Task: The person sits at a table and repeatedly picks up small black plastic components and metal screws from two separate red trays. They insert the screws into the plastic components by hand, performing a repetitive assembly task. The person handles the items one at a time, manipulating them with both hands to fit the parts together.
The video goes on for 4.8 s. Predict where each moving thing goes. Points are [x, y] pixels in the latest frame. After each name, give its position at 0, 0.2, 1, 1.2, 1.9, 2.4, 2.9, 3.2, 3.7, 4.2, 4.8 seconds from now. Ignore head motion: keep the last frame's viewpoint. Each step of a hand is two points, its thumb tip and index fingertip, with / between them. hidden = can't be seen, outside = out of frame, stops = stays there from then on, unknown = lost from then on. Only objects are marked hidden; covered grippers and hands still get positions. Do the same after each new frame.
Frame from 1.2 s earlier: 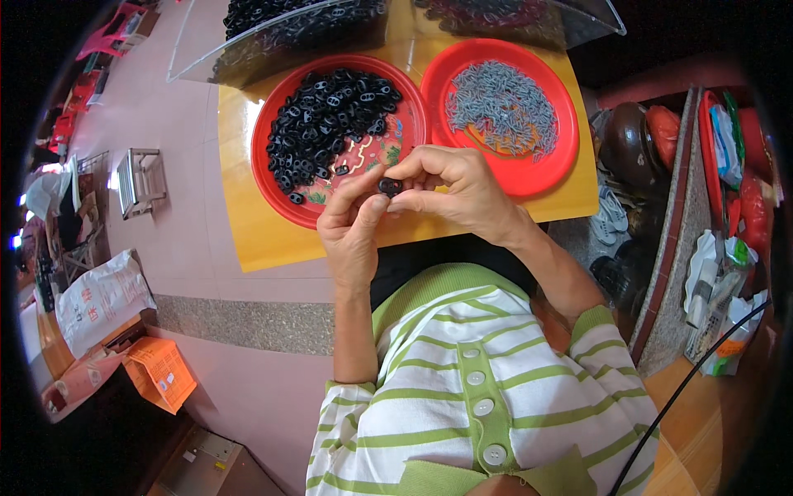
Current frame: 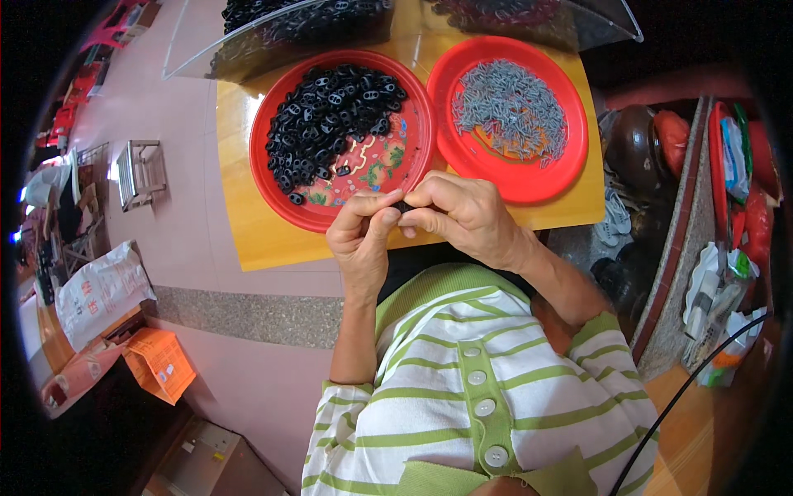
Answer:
black plastic oval assembly: [403, 207] [419, 183] hidden hidden hidden hidden hidden hidden hidden hidden hidden
black plastic oval component: hidden hidden hidden hidden [415, 212] [417, 199] [410, 200] [406, 199] [368, 177] [370, 186] [357, 187]
small metal screw: hidden hidden hidden hidden [474, 145] [423, 196] [415, 196] [411, 198] hidden hidden hidden
left hand: [394, 213]/[394, 192] [403, 198]/[400, 173] [341, 179]/[338, 168] [362, 185]/[358, 175] [409, 209]/[412, 200] [408, 205]/[420, 193] [402, 205]/[413, 196] [399, 204]/[409, 197] [364, 183]/[372, 173] [361, 190]/[371, 181] [349, 192]/[357, 182]
right hand: [413, 221]/[416, 203] [430, 185]/[426, 172] [512, 125]/[513, 120] [484, 154]/[487, 149] [481, 153]/[482, 141] [437, 193]/[429, 183] [428, 195]/[422, 187] [422, 196]/[416, 188] [392, 161]/[379, 147] [351, 152]/[347, 137] [376, 154]/[371, 140]

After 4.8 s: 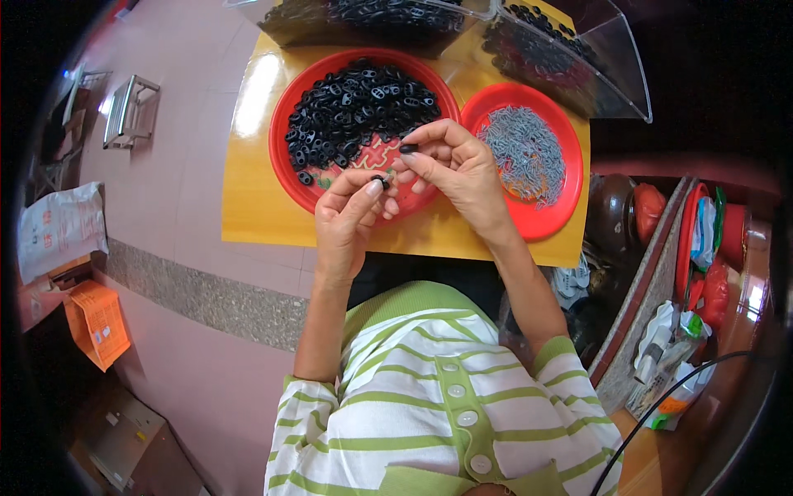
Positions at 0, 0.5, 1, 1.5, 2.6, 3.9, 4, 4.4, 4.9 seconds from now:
black plastic oval component: [380, 181] [390, 183] [401, 184] [404, 185] [402, 183] [400, 177] [398, 175] [398, 173] [408, 178]
black plastic oval component: [408, 149] [430, 163] [428, 175] [427, 178] [412, 179] [403, 173] [401, 172] [401, 172] [410, 176]
left hand: [371, 184]/[381, 176] [383, 187]/[390, 178] [396, 189]/[401, 181] [403, 192]/[404, 183] [399, 189]/[403, 179] [387, 176]/[399, 174] [381, 173]/[392, 172] [379, 173]/[389, 168] [392, 179]/[395, 160]
right hand: [412, 155]/[409, 141] [432, 173]/[432, 152] [437, 186]/[428, 159] [438, 187]/[426, 163] [426, 187]/[421, 174] [416, 185]/[409, 167] [412, 189]/[409, 166] [406, 188]/[412, 159] [416, 194]/[420, 169]

